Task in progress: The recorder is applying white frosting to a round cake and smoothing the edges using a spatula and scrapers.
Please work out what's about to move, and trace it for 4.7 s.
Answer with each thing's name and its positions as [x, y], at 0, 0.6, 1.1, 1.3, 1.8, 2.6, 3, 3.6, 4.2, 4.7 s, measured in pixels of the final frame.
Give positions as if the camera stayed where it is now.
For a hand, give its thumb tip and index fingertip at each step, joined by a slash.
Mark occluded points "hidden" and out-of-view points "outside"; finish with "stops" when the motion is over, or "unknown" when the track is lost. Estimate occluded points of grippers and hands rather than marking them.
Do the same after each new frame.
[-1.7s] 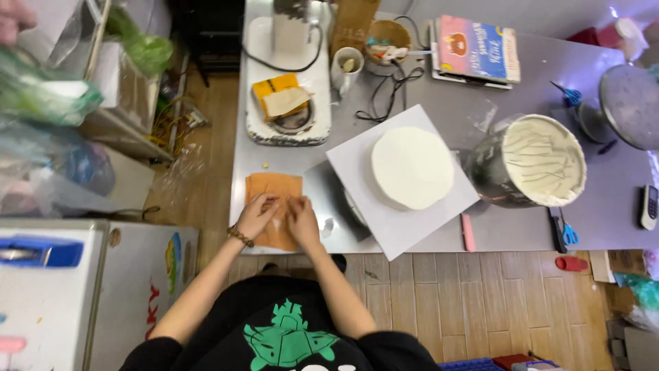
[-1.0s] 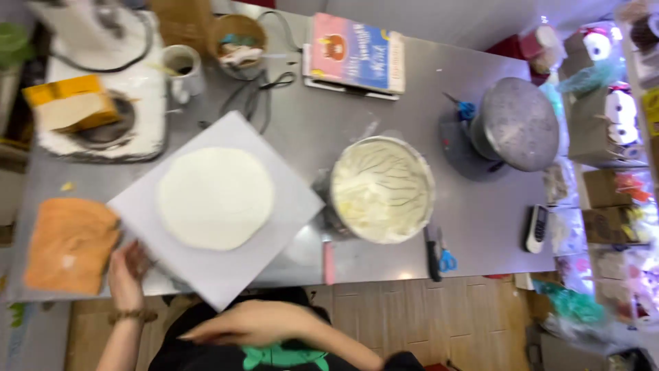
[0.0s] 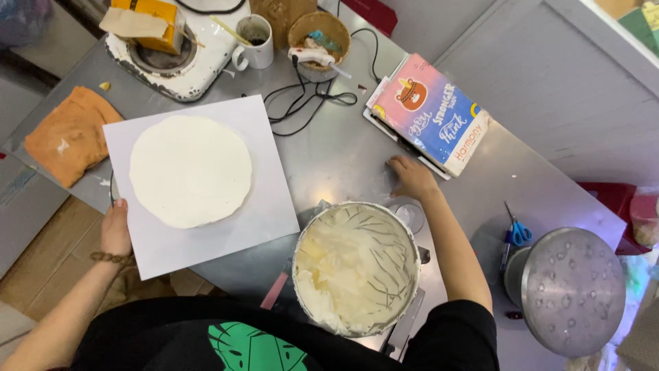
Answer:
white frosted cake on square board: [194, 175] [199, 176] [206, 191] [203, 191] [196, 185] [193, 183] [215, 191] stops
narrow clear plastic scraper: [389, 173] [475, 185] [352, 290] outside [402, 337] hidden hidden hidden hidden hidden
wide translucent plastic scraper with red dot: [484, 256] [484, 256] [484, 256] [484, 256] [484, 256] [494, 265] outside outside outside outside
round metal cake turntable: [113, 190] [120, 174] [135, 156] [134, 155] [120, 155] [119, 189] [169, 221] [230, 260] stops
left hand: [118, 201]/[134, 206] [125, 184]/[142, 187] [143, 179]/[150, 169] [139, 191]/[147, 172] [129, 185]/[136, 168] [127, 207]/[124, 194] [128, 241]/[134, 247] [173, 325]/[182, 318] outside [229, 362]/[235, 354]
right hand: [393, 196]/[390, 162] [493, 202]/[484, 194] [325, 322]/[351, 307] outside [386, 338]/[408, 347] [479, 275]/[490, 268] outside outside outside outside

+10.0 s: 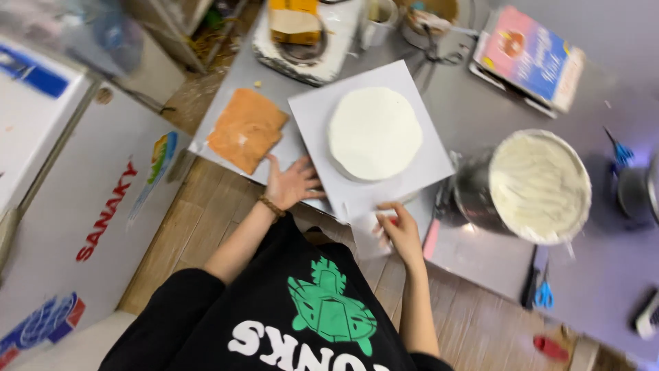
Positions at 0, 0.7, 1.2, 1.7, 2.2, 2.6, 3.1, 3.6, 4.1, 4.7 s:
white frosted cake on square board: [374, 136] [376, 143] [376, 143] [376, 143] [376, 143] [376, 143] [376, 143] [376, 143] [368, 137] [374, 154]
orange cloth: [247, 130] [263, 132] [262, 136] [245, 124] [257, 128] [261, 135] [259, 134] [252, 131] stops
wide translucent plastic scraper with red dot: [373, 233] [366, 223] [296, 198] [257, 181] [259, 181] [253, 124] [247, 138] [263, 180] [407, 220] [398, 203]
left hand: [262, 155]/[312, 152] [259, 104]/[251, 103] [260, 122]/[256, 121] [248, 83]/[247, 80] [227, 89]/[222, 82] [243, 110]/[246, 105] [220, 125]/[225, 123] [253, 131]/[259, 130] [303, 122]/[310, 130] [278, 142]/[302, 147]
right hand: [383, 217]/[383, 208] [379, 214]/[376, 211] [315, 189]/[312, 188] [273, 173]/[267, 174] [275, 173]/[270, 175] [255, 147]/[251, 119] [244, 142]/[246, 136] [274, 176]/[281, 174] [391, 224]/[404, 219] [399, 215]/[407, 206]

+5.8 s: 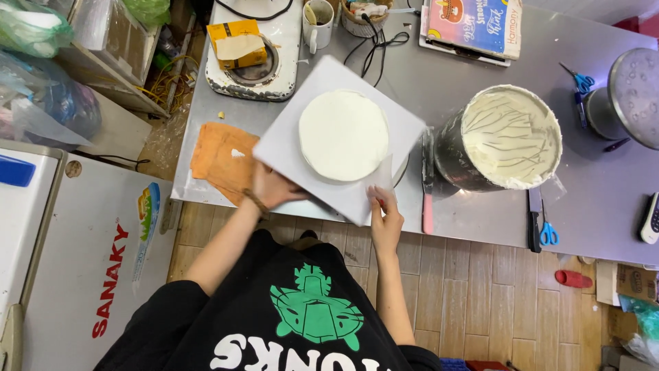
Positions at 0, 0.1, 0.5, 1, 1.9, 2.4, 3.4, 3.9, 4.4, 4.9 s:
white frosted cake on square board: [343, 137] [343, 141] [357, 145] [356, 134] [345, 144] [342, 131] [353, 146] [341, 135] [359, 131] [348, 145]
wide translucent plastic scraper with red dot: [379, 179] [382, 183] [408, 206] [354, 189] [363, 194] [366, 182] [385, 191] [376, 178] [394, 176] [382, 188]
round metal cake turntable: [399, 170] [405, 149] [356, 138] [290, 123] [403, 129] [358, 202] hidden hidden [292, 138] [292, 138]
left hand: [250, 154]/[294, 152] [276, 163]/[311, 170] [237, 153]/[290, 150] [274, 182]/[329, 189] [242, 154]/[300, 159] [240, 158]/[292, 151] [240, 156]/[291, 143] [264, 153]/[310, 150] [258, 143]/[307, 155] [239, 149]/[288, 138]
right hand: [375, 198]/[376, 188] [376, 203]/[377, 192] [407, 225]/[412, 220] [365, 199]/[368, 195] [375, 202]/[378, 200] [377, 188]/[379, 188] [394, 197]/[397, 195] [386, 183]/[390, 182] [400, 182]/[402, 182] [393, 190]/[397, 189]

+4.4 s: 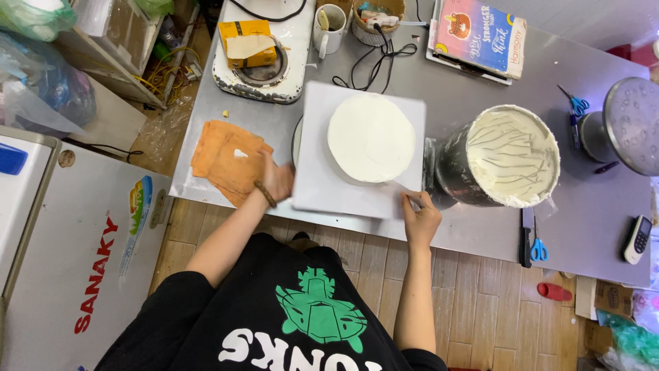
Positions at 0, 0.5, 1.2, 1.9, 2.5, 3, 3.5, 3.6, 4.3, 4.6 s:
white frosted cake on square board: [369, 141] [356, 155] [367, 142] [348, 144] [366, 145] [363, 143] [340, 143] stops
wide translucent plastic scraper with red dot: [399, 188] [387, 198] [400, 187] [393, 189] [567, 232] [571, 219] [558, 196] [558, 195] [525, 206] [509, 214]
round metal cake turntable: [298, 142] [297, 142] [297, 141] [380, 205] [296, 140] [295, 138] [274, 134] stops
left hand: [263, 146]/[311, 160] [244, 150]/[293, 142] [246, 146]/[299, 147] [243, 155]/[290, 146] [274, 131]/[302, 142] [296, 155]/[303, 162] [273, 153]/[283, 159] stops
right hand: [405, 194]/[407, 194] [398, 202]/[401, 201] [409, 193]/[412, 191] [399, 197]/[403, 194] [560, 257]/[565, 250] [564, 235]/[612, 247] [558, 205]/[562, 190] [558, 207]/[558, 188] [532, 215]/[535, 217] [510, 219]/[507, 222]

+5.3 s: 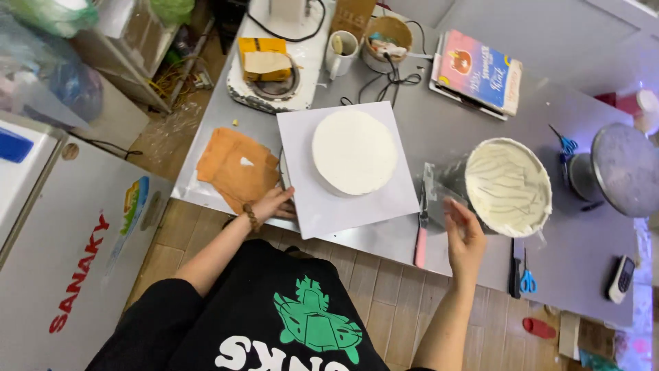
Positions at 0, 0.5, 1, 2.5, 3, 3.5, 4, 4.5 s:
white frosted cake on square board: [353, 156] [355, 159] [358, 159] [354, 173] [345, 175] [340, 173] [338, 168] [338, 162]
wide translucent plastic scraper with red dot: [445, 198] [356, 114] [345, 147] [337, 182] [325, 142] [321, 135] [337, 160] [328, 164]
left hand: [291, 187]/[298, 190] [285, 188]/[290, 188] [278, 181]/[287, 182] [233, 179]/[277, 184] [218, 170]/[265, 171] [230, 174]/[271, 175] [226, 182]/[274, 184] [212, 172]/[263, 168]
right hand: [449, 217]/[453, 203] [371, 125]/[360, 112] [366, 160]/[350, 148] [364, 192]/[346, 182] [348, 153]/[329, 146] [344, 142]/[325, 131] [368, 163]/[342, 154] [362, 169]/[335, 162]

